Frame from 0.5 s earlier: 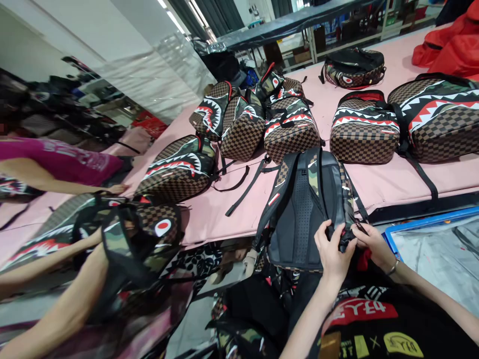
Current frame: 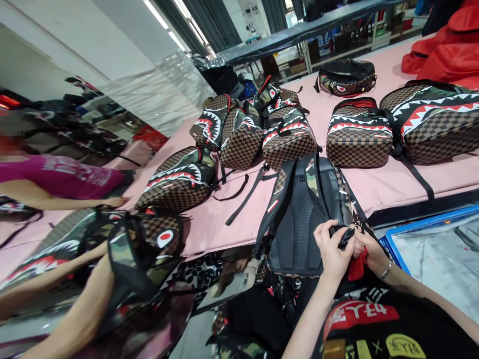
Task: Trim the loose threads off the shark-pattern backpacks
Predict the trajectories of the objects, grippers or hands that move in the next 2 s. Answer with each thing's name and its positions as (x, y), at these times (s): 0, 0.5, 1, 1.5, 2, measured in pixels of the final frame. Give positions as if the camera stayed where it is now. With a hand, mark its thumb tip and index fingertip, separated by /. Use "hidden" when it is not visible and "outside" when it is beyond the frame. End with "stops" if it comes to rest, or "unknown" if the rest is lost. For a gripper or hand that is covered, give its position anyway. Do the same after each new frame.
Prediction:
small metal thread snips: (358, 230) (360, 228) (365, 242) (365, 241) (372, 239)
right hand: (353, 229)/(353, 234) (362, 233)/(360, 227) (364, 248)/(359, 236) (365, 245)/(360, 234) (369, 241)/(364, 233)

